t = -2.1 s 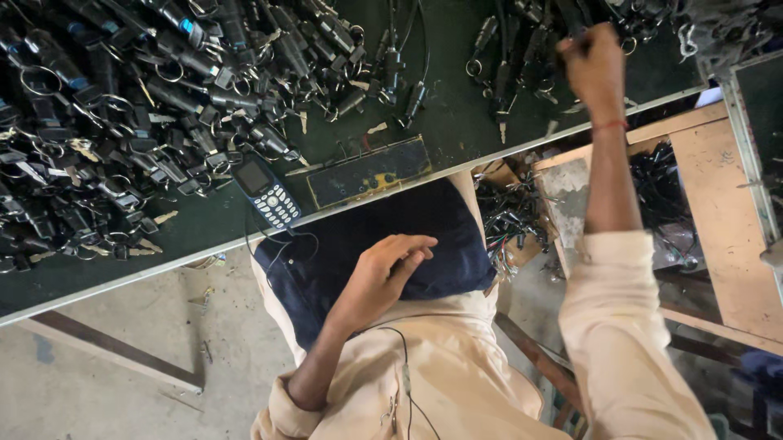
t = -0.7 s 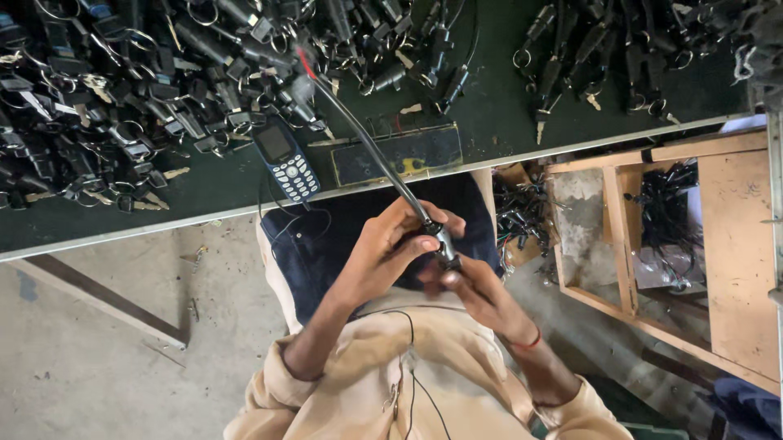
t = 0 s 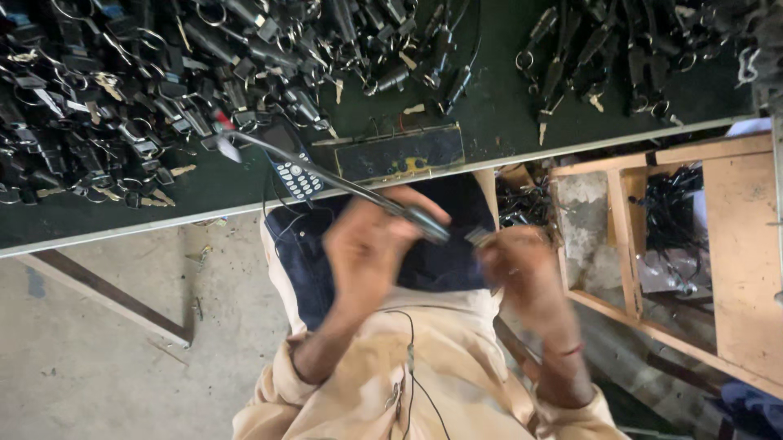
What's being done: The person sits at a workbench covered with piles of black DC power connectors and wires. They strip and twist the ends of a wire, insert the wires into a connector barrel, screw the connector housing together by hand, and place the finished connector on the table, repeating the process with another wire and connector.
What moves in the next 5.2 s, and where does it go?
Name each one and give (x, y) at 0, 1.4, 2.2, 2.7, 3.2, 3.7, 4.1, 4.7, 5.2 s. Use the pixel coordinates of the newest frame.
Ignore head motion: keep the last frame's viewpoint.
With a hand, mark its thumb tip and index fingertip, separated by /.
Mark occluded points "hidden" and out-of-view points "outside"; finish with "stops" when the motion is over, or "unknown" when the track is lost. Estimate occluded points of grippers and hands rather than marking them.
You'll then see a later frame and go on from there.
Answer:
black key switch with cable: (425, 222) (422, 218) (418, 86) stops
black key switch with cable: hidden hidden hidden (594, 32) (550, 163) (428, 277) (433, 276) (455, 242) (395, 222)
left hand: (413, 224)/(419, 203) (432, 222)/(422, 207) (420, 178)/(423, 147) (445, 255)/(458, 232) (462, 204)/(464, 163) (415, 168)/(438, 145) (429, 195)/(433, 159) (457, 260)/(469, 229) (415, 238)/(415, 210)
right hand: (502, 254)/(487, 252) (466, 209)/(440, 185) (633, 57)/(621, 69) (589, 34)/(603, 36) (532, 171)/(562, 145) (417, 283)/(416, 262) (418, 280)/(415, 257) (454, 277)/(447, 272) (473, 264)/(474, 254)

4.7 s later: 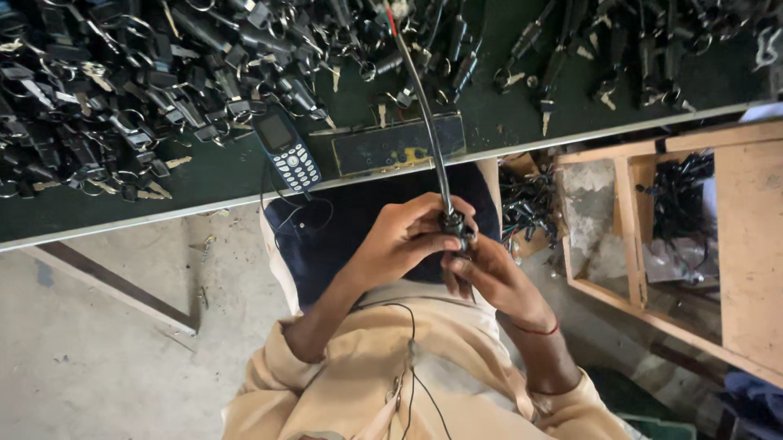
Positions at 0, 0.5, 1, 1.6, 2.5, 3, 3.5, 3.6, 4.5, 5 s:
black key switch with cable: (455, 227) (394, 207) (414, 202) (430, 205) (464, 121) (460, 41) stops
black key switch with cable: hidden hidden hidden hidden hidden hidden hidden (635, 72) (436, 249) (432, 254)
left hand: (456, 244)/(467, 213) (412, 221)/(412, 193) (408, 220)/(403, 175) (423, 222)/(419, 184) (487, 133)/(481, 96) (469, 227)/(471, 211) (449, 232)/(454, 221) (451, 221)/(457, 200) (459, 143)/(485, 160) (441, 167)/(453, 196)
right hand: (453, 261)/(447, 256) (473, 248)/(474, 239) (504, 230)/(530, 210) (494, 225)/(505, 211) (497, 224)/(439, 216) (636, 30)/(632, 32) outside (601, 66)/(626, 52) (428, 248)/(438, 235) (422, 252)/(433, 236)

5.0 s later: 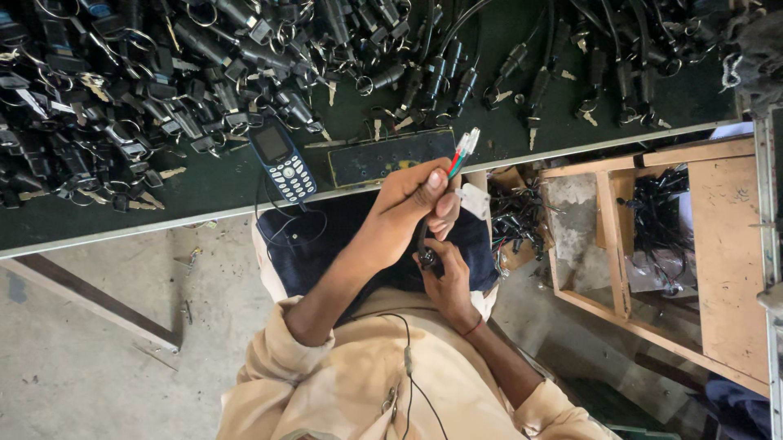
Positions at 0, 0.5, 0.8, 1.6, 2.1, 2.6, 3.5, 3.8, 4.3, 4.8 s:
black key switch with cable: (428, 259) (370, 222) (384, 238) (381, 239) (374, 238) (371, 243) (382, 246) (381, 247) (408, 274) (445, 255)
left hand: (440, 174)/(450, 201) (458, 235)/(461, 220) (448, 244)/(453, 238) (437, 252)/(439, 246) (435, 255)/(436, 247) (433, 253)/(434, 245) (429, 255)/(429, 249) (427, 253)/(429, 248) (373, 211)/(391, 215) (429, 243)/(433, 216)
right hand: (416, 259)/(427, 244) (521, 241)/(538, 215) (475, 227)/(469, 217) (446, 248)/(452, 244) (446, 242)/(447, 240) (446, 237)/(447, 235) (449, 238)/(444, 237) (461, 241)/(448, 227) (406, 280)/(395, 250) (426, 272)/(421, 236)

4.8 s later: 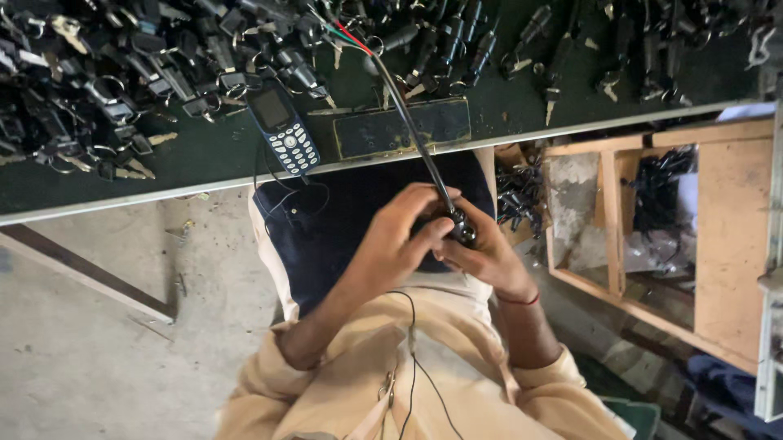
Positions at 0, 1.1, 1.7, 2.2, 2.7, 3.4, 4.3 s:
black key switch with cable: (459, 227) (417, 195) (430, 202) (438, 202) (451, 218) (457, 29) (457, 29)
left hand: (445, 215)/(450, 187) (417, 211)/(410, 165) (441, 221)/(426, 175) (446, 221)/(419, 185) (468, 229)/(476, 204) (414, 134)/(426, 119) (457, 224)/(471, 219)
right hand: (437, 244)/(432, 208) (610, 226)/(611, 210) (547, 214)/(534, 181) (517, 215)/(509, 184) (449, 221)/(428, 211) (638, 86)/(623, 89) outside

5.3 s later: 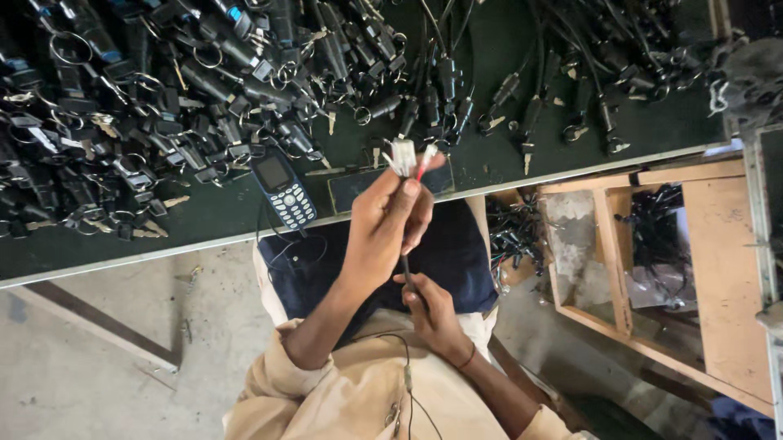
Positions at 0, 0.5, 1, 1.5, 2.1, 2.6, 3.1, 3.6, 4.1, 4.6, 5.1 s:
black key switch with cable: (412, 293) (407, 295) (423, 287) (413, 300) (447, 273) (426, 206) (432, 211) (349, 239) (371, 219) (375, 215) (394, 240)
left hand: (414, 180)/(438, 157) (412, 210)/(443, 186) (417, 258)/(417, 217) (388, 203)/(405, 173) (435, 262)/(439, 225) (412, 249)/(417, 208) (424, 245)/(421, 210) (356, 255)/(336, 218) (379, 241)/(355, 201) (386, 230)/(366, 198) (404, 261)/(398, 235)
right hand: (408, 291)/(398, 280) (402, 293)/(399, 283) (412, 299)/(405, 278) (402, 306)/(393, 287) (430, 284)/(432, 263) (410, 192)/(411, 178) (413, 196)/(410, 189) (484, 256)/(500, 237) (456, 219)/(491, 202) (410, 229)/(439, 218) (422, 258)/(429, 237)

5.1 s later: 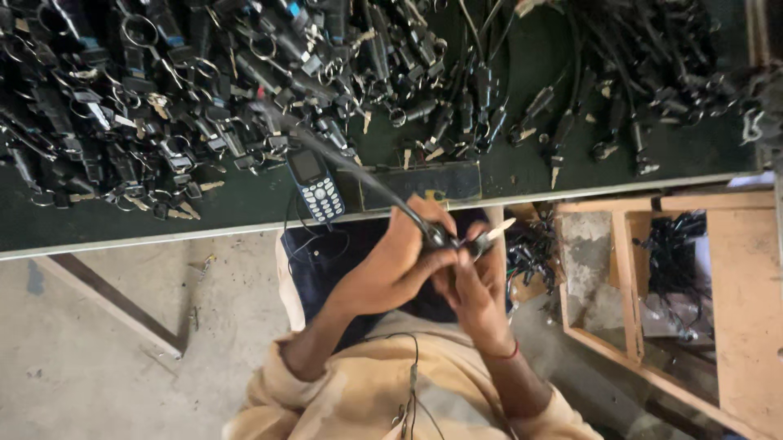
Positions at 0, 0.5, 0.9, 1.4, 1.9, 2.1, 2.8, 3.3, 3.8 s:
black key switch with cable: (438, 238) (426, 263) (426, 281) (432, 277) (461, 199) (494, 136) hidden hidden hidden
bunch of black key switches with cables: hidden hidden hidden hidden hidden hidden (470, 111) (483, 91) (503, 75)
left hand: (451, 257)/(449, 231) (432, 287)/(441, 265) (425, 300)/(430, 286) (439, 288)/(448, 262) (478, 210)/(485, 164) (521, 148)/(488, 72) (426, 266)/(432, 253) (406, 269)/(411, 259) (391, 255)/(394, 244)
right hand: (461, 258)/(467, 239) (531, 233)/(508, 204) (576, 211)/(532, 193) (593, 210)/(548, 170) (498, 232)/(483, 217) (471, 244)/(462, 229) (450, 73)/(520, 45) (473, 50)/(488, 43) (508, 25)/(520, 17)

